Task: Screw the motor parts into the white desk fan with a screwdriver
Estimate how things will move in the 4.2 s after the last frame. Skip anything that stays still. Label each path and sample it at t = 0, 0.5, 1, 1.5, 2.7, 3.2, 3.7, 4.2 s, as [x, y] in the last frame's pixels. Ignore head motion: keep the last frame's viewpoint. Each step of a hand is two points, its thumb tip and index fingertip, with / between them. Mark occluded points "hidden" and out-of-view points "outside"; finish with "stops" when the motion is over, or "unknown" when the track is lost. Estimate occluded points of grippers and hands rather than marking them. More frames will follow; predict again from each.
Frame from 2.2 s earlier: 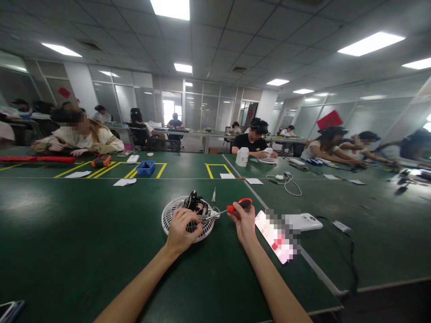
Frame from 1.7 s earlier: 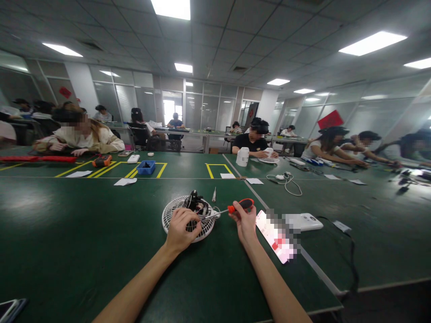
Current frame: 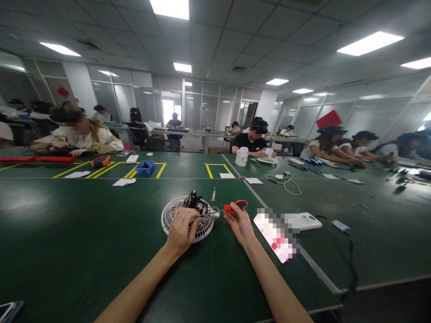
orange and black screwdriver: [229, 208] [229, 209] [238, 207] [237, 208] stops
left hand: [197, 218]/[200, 216] [198, 220]/[201, 216] [194, 212]/[183, 194] [190, 210]/[187, 199] [195, 211]/[187, 203] stops
right hand: [229, 202]/[232, 206] [228, 201]/[230, 207] [238, 199]/[240, 205] [236, 200]/[239, 206] [239, 204]/[241, 206] stops

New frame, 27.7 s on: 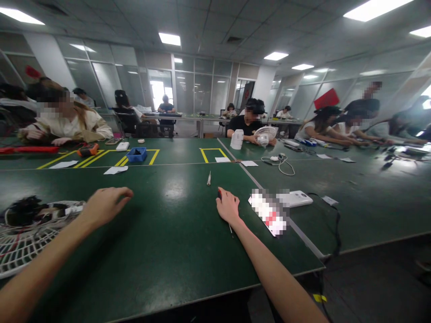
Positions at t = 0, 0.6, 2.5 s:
white fan grille with black motor: [30, 235] [30, 235] [95, 217]
left hand: [133, 196]/[130, 197] [207, 226]/[206, 207] [116, 192]/[95, 187]
right hand: [219, 198]/[218, 188] [219, 198]/[218, 188] [208, 205]/[206, 205]

